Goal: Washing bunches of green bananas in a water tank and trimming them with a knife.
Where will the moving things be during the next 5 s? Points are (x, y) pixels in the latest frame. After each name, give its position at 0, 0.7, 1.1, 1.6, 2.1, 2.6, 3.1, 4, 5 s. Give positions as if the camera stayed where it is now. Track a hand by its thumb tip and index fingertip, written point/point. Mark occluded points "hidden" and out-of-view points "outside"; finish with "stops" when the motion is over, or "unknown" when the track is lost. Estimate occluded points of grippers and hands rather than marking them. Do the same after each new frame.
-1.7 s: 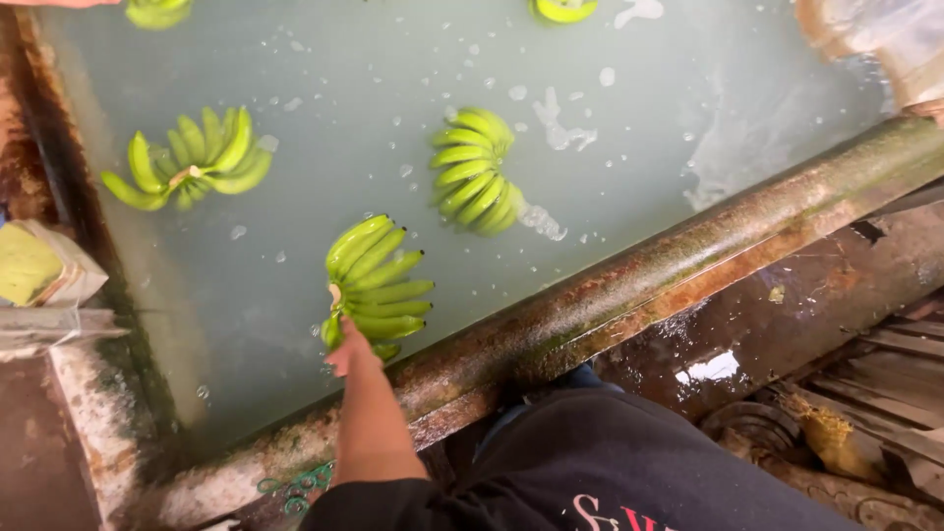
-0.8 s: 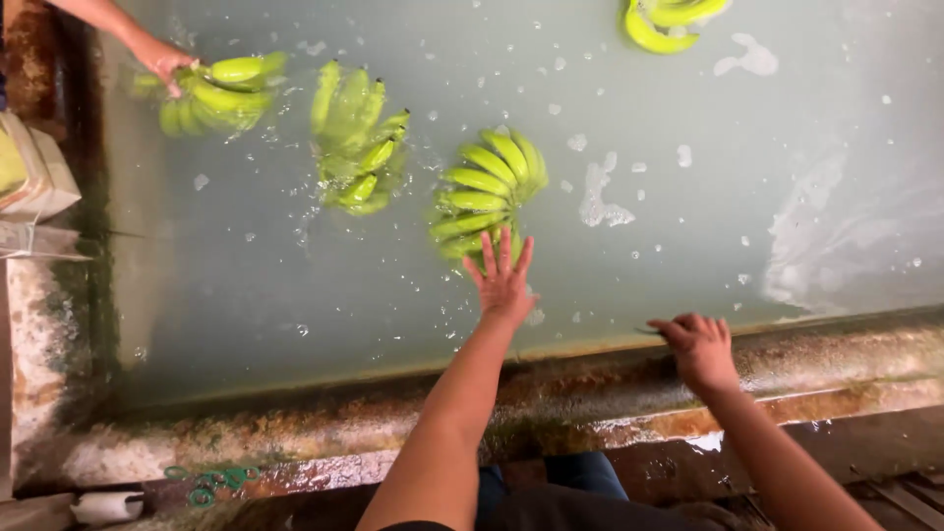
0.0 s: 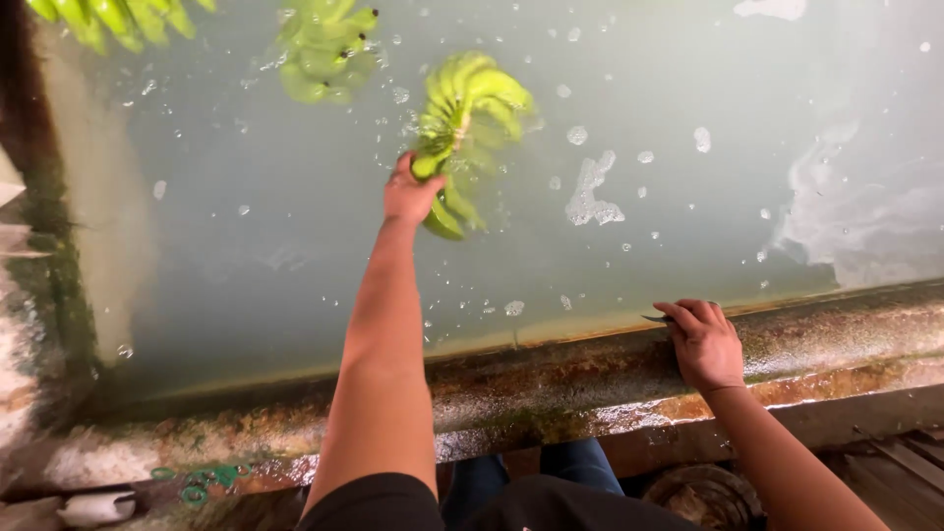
large green banana bunch: (466, 140) (446, 192) (439, 183) (472, 203) (495, 194) (448, 219) (441, 208) (483, 226) (532, 223)
curved knife with wooden handle: (667, 320) (646, 316) (648, 318) (658, 321) (654, 317) (648, 321) (645, 323) hidden (716, 387)
left hand: (441, 181)/(410, 152) (451, 217)/(445, 222) (457, 208)/(434, 200) (516, 257)/(504, 230) (489, 206)/(481, 198) (384, 235)/(420, 204) (455, 193)/(434, 181) (421, 208)/(389, 223) (482, 272)/(459, 245)
right hand: (671, 322)/(660, 304) (668, 317)/(658, 301) (668, 317)/(658, 303) (673, 327)/(663, 309) (675, 326)/(663, 307) (674, 325)/(661, 306) (672, 320)/(660, 306) (706, 331)/(690, 311) (745, 382)/(775, 394)

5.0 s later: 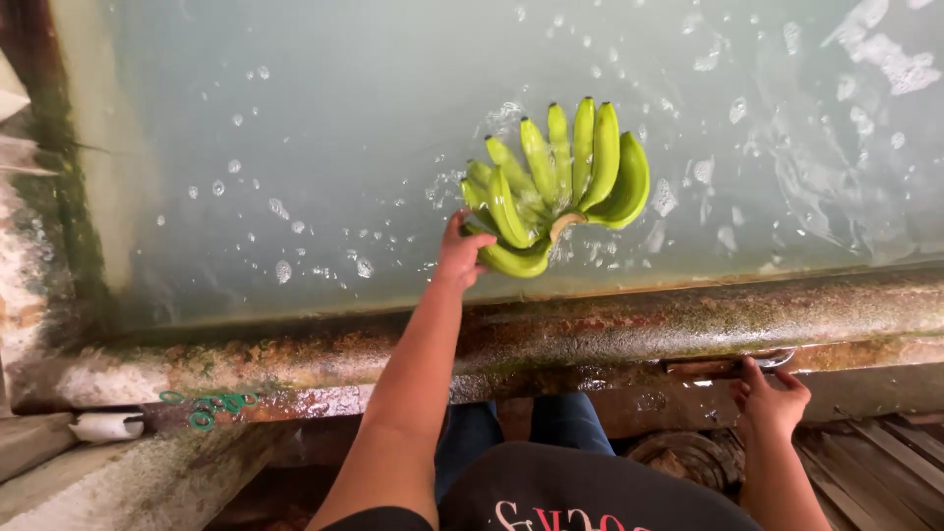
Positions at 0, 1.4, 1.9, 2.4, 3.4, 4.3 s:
large green banana bunch: (555, 186) (428, 146) (344, 64) stops
green banana bunch: hidden outside outside outside outside (622, 33)
curved knife with wooden handle: (726, 364) (765, 336) stops
left hand: (493, 237)/(469, 208) (387, 181)/(397, 172) (238, 23)/(220, 22) (484, 251)/(472, 230) (509, 274)/(486, 264) (527, 269)/(510, 269)
right hand: (750, 361)/(778, 373) (863, 447)/(906, 419) unknown

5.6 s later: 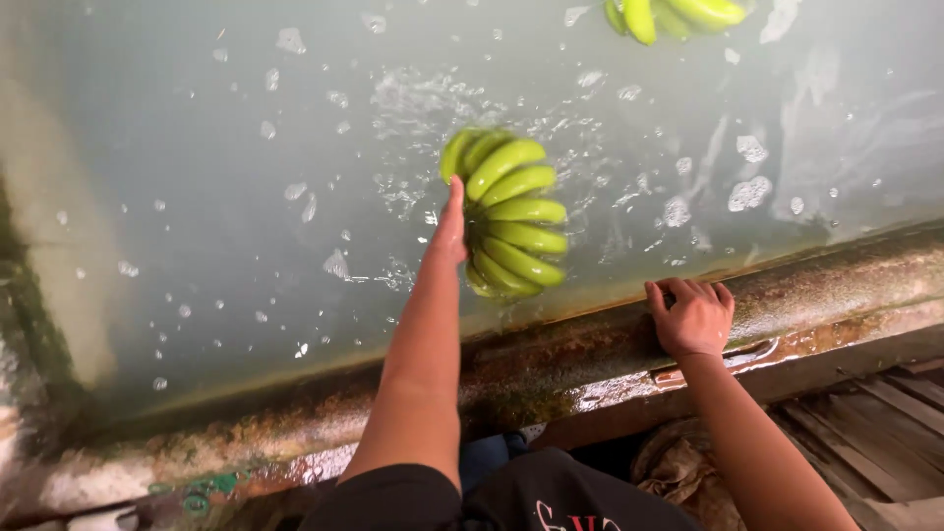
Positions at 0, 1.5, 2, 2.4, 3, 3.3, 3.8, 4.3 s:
green banana bunch: (506, 209) (477, 222) (476, 219) (458, 221) (407, 225) (402, 227) (392, 226) (417, 241)
curved knife with wooden handle: (715, 366) (715, 366) (712, 352) (725, 245) (473, 247) (455, 248) (443, 251) (440, 217)
left hand: (474, 183)/(475, 184) (461, 212)/(469, 215) (468, 230)/(470, 224) (458, 239)/(450, 233) (428, 242)/(412, 234) (428, 243)/(405, 235) (429, 246)/(408, 239) (404, 247)/(415, 244)
right hand: (650, 287)/(660, 292) (789, 339)/(806, 344) (742, 343)/(747, 346) (749, 201)/(754, 197) (489, 249)/(495, 243) (481, 259)/(477, 244) (471, 264)/(462, 245) (443, 221)/(438, 193)

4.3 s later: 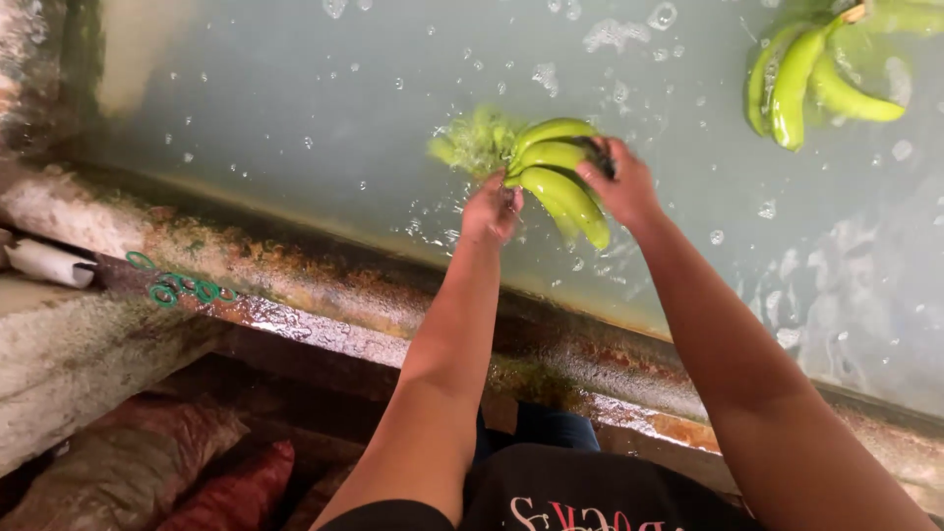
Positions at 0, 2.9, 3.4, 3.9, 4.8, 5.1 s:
green banana bunch: (531, 173) (503, 148) (503, 148) (503, 148) (490, 180) (504, 162)
yellow sponge: hidden outside outside outside (617, 189) (579, 133)
left hand: (499, 172)/(506, 176) outside outside outside (448, 157)/(409, 178) (497, 165)/(486, 182)

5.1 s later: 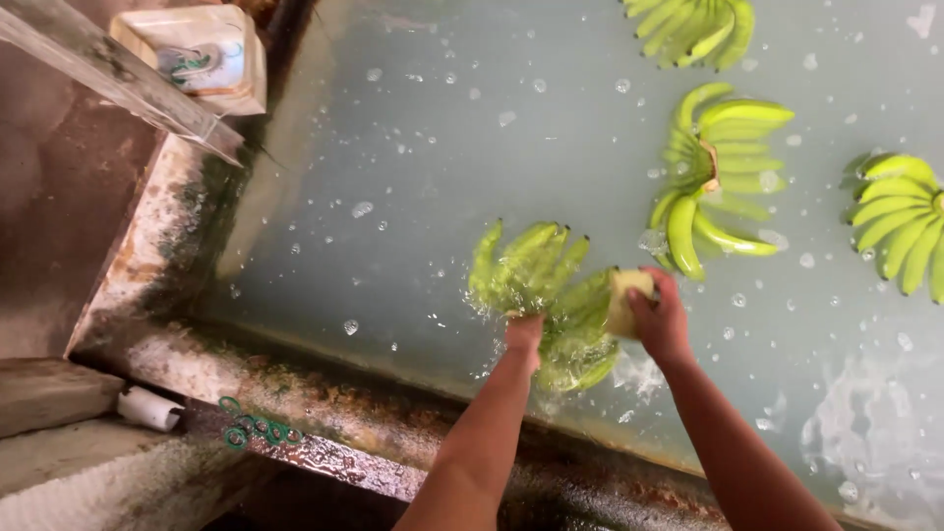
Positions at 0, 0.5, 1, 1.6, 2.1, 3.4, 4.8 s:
green banana bunch: (546, 302) (552, 261) (585, 272) (592, 288) (619, 303) (585, 263) (464, 31)
yellow sponge: (630, 302) (603, 260) (583, 276) (613, 237) (592, 215) (686, 270) (331, 120)
left hand: (541, 307)/(528, 318) (549, 277)/(553, 280) (572, 291)/(570, 292) (578, 295)/(578, 315) (598, 317)/(597, 313) (560, 278)/(567, 304) (314, 105)/(311, 108)
right hand: (630, 292)/(642, 268) (610, 260)/(606, 243) (589, 279)/(590, 263) (616, 248)/(614, 234) (594, 227)/(599, 213) (677, 280)/(675, 265) unknown

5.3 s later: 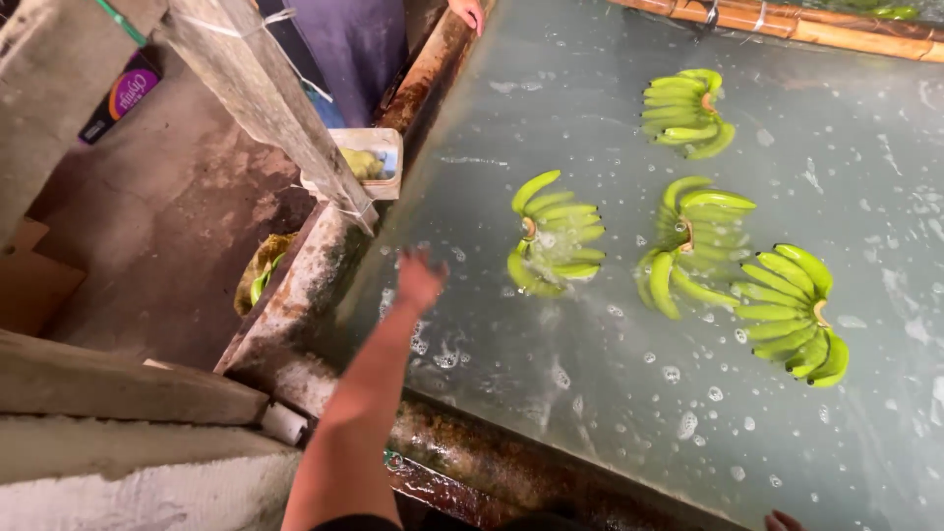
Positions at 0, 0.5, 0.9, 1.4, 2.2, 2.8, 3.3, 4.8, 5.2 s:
green banana bunch: (792, 313) (792, 313) (792, 313) (792, 313) (792, 313) (792, 313) (792, 313) (712, 355) (692, 329)
left hand: (446, 267)/(426, 247) (463, 402)/(450, 393) (469, 407)/(448, 401) (465, 405)/(443, 402) (464, 397)/(443, 393) (469, 401)/(448, 397) (682, 388)/(691, 362) (642, 345)/(658, 345) (622, 327)/(652, 324)

